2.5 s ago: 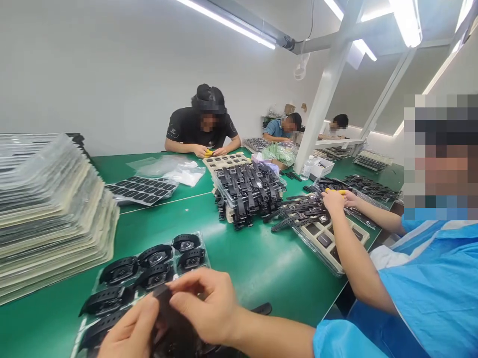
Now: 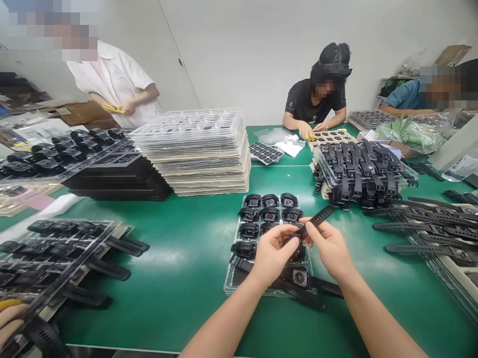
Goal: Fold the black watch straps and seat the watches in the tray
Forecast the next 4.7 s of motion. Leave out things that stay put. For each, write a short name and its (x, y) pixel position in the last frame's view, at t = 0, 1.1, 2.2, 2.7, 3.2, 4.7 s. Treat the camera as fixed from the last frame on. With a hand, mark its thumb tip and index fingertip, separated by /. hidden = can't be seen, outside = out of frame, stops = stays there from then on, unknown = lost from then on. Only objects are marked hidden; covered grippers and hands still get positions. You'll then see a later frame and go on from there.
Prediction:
black smartwatch with strap: (300, 242) (293, 243) (297, 242) (296, 244) (287, 245) (295, 246)
left hand: (302, 239)/(299, 230) (293, 237)/(292, 231) (298, 238)/(289, 235) (297, 235)/(287, 235) (290, 232)/(281, 228) (302, 242)/(304, 232)
right hand: (305, 222)/(298, 223) (313, 223)/(296, 226) (303, 226)/(298, 235) (300, 230)/(302, 246) (296, 244)/(287, 229) (301, 235)/(289, 224)

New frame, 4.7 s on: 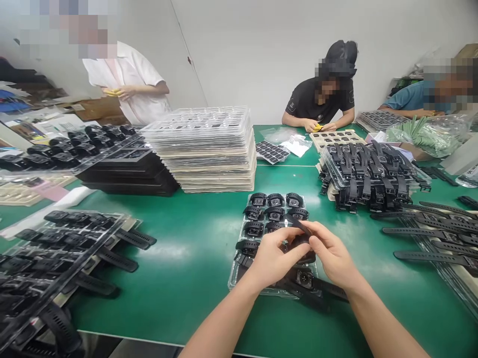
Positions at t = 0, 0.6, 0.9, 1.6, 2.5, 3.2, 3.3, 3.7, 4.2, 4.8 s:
black smartwatch with strap: (302, 247) (304, 245) (311, 250) (303, 246) (306, 249) (301, 251) (301, 248) (308, 258) (307, 260) (302, 249)
left hand: (308, 243)/(311, 233) (303, 246)/(306, 237) (308, 255)/(310, 244) (303, 242)/(300, 228) (306, 254)/(309, 238) (303, 255)/(301, 240) (303, 254)/(301, 237) (309, 260)/(310, 250) (313, 265)/(309, 252) (302, 251)/(297, 239)
right hand: (308, 236)/(295, 224) (313, 235)/(309, 216) (318, 236)/(305, 229) (312, 236)/(302, 230) (311, 241)/(310, 238) (310, 245)/(304, 244) (311, 243)/(306, 242) (318, 240)/(310, 235) (318, 237)/(312, 233) (310, 243)/(302, 242)

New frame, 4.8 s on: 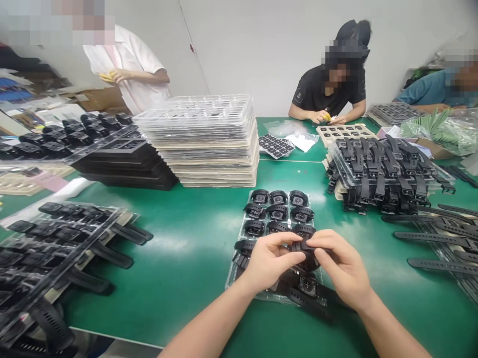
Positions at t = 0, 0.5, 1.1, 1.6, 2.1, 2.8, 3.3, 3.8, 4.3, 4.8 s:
black smartwatch with strap: (307, 256) (304, 249) (305, 250) (303, 250) (304, 252) (308, 259) (304, 273) (307, 278) (288, 265) (238, 283)
left hand: (307, 258)/(301, 242) (304, 255)/(300, 234) (304, 250)/(302, 240) (301, 249)/(300, 237) (304, 247)/(297, 235) (300, 254)/(314, 254) (298, 257)/(298, 266) (308, 264)/(300, 273) (280, 248)/(285, 250) (223, 224)/(232, 223)
right hand: (316, 249)/(308, 247) (312, 247)/(304, 241) (312, 243)/(307, 239) (310, 245)/(302, 243) (310, 244)/(298, 237) (307, 243)/(302, 247) (299, 250)/(298, 252) (306, 260)/(306, 254) (295, 252)/(290, 244) (235, 289)/(228, 284)

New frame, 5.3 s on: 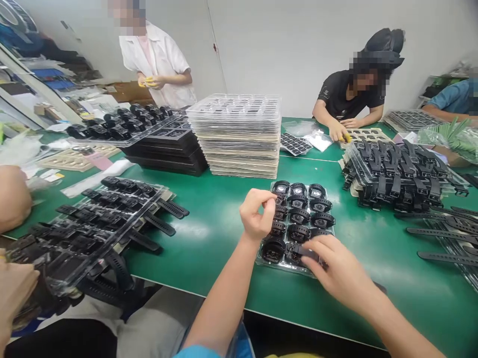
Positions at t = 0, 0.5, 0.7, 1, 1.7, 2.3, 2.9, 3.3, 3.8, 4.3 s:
black smartwatch with strap: (297, 254) (299, 241) (313, 234) (304, 203) (290, 202) (311, 204) (331, 230) (313, 224) (302, 227) (332, 243)
left hand: (271, 200)/(279, 202) (298, 210)/(305, 204) (325, 234)/(337, 228) (320, 212)/(313, 210) (297, 204)/(288, 189) (323, 203)/(317, 195) (336, 243)/(361, 228) (323, 201)/(327, 210) (300, 192)/(309, 196) (340, 244)/(344, 241)
right hand: (304, 258)/(299, 253) (347, 251)/(326, 244) (354, 222)/(343, 219) (386, 220)/(416, 209) (292, 261)/(286, 248) (344, 217)/(328, 207) (347, 229)/(327, 218) (328, 236)/(322, 218) (330, 236)/(318, 237) unknown

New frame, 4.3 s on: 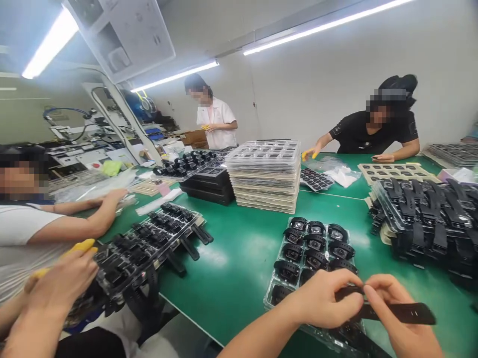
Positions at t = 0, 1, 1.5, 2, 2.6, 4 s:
black smartwatch with strap: (358, 303) (360, 292) (366, 299) (358, 300) (361, 324) (379, 330)
left hand: (359, 305)/(365, 302) (369, 302)/(375, 289) (368, 287)/(369, 279) (373, 295)/(377, 293) (378, 294)/(379, 321) (387, 312)/(393, 343)

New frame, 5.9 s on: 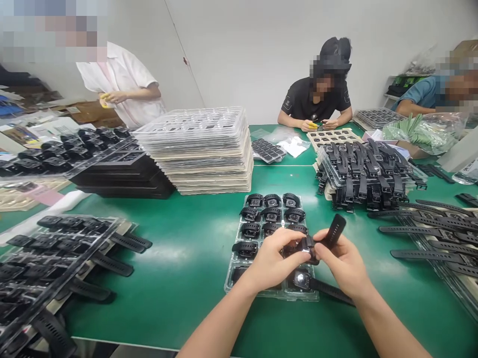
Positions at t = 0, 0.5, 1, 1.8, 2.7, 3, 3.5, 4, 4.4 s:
black smartwatch with strap: (306, 250) (306, 251) (311, 255) (313, 253) (306, 246) (304, 248) (307, 252) (314, 251) (275, 277)
left hand: (307, 257)/(307, 238) (308, 252)/(311, 243) (309, 256)/(310, 245) (307, 253)/(309, 242) (305, 249)/(303, 233) (304, 250)/(307, 237) (296, 243)/(307, 240) (300, 247)/(308, 249) (265, 230)/(270, 231)
right hand: (312, 244)/(311, 245) (311, 243)/(313, 246) (321, 242)/(323, 218) (326, 240)/(317, 247) (313, 240)/(308, 231) (310, 244)/(304, 238) (309, 242)/(305, 233) (304, 244)/(307, 234) (274, 275)/(270, 268)

